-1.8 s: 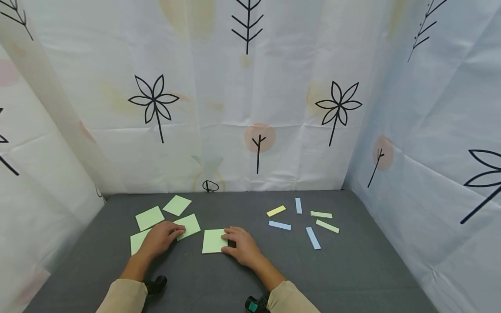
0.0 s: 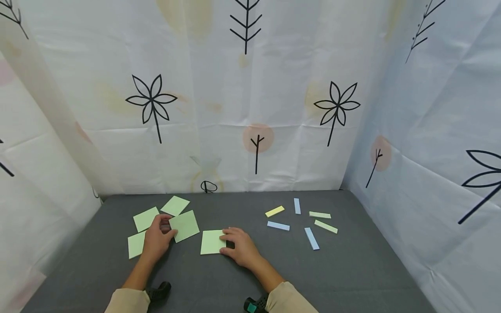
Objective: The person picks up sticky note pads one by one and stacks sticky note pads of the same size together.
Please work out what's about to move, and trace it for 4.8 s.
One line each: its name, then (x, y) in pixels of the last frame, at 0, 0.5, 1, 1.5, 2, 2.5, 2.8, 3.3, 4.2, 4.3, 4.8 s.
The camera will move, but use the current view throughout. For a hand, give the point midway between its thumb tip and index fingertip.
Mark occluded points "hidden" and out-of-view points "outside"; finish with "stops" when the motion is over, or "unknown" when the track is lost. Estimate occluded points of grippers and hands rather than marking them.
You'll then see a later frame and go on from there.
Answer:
light green square sticky note pad: (184, 226) (187, 226) (198, 239) (203, 241) (206, 241) (211, 241) stops
left hand: (170, 225) (174, 224) (186, 233) (191, 236) (194, 236) (199, 235) (199, 235) (201, 236) (199, 234) (197, 231) (183, 217)

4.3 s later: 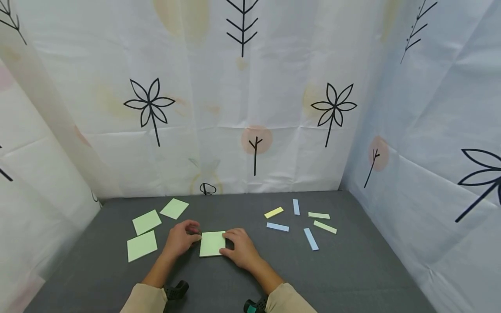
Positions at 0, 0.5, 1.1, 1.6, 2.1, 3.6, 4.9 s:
light green square sticky note pad: (175, 209) (175, 209) (175, 209) (181, 217) (186, 224) (186, 225) (185, 229)
left hand: (197, 233) (182, 219) (176, 222) (179, 229) (183, 230) (184, 227) (188, 232)

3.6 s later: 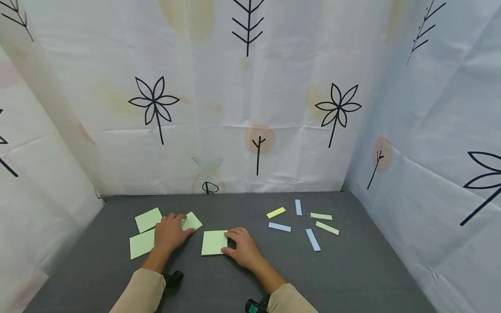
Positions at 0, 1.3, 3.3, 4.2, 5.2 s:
light green square sticky note pad: (189, 223) (187, 228) (184, 235) stops
left hand: (186, 225) (190, 230) (180, 232) (181, 233) (174, 235)

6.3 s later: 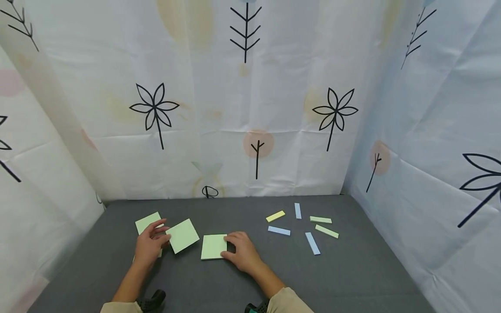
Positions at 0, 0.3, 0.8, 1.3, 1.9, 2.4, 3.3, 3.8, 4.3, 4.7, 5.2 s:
light green square sticky note pad: (182, 236) (191, 243) (202, 245) (207, 246) (214, 246) stops
left hand: (165, 229) (174, 231) (188, 234) (194, 235) (200, 236) (201, 237) (209, 250) stops

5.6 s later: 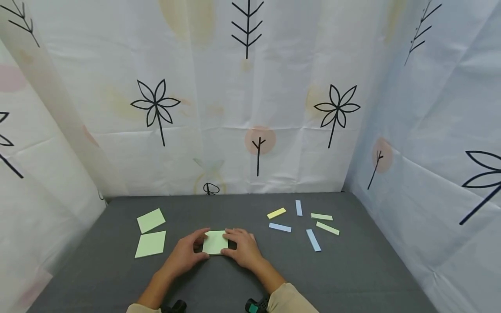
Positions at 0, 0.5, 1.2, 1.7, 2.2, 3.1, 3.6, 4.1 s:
light green square sticky note pad: (151, 244) (151, 244) (153, 243) (158, 242) (173, 236) stops
left hand: (207, 243) (185, 238) (153, 250) (155, 248) (168, 244) stops

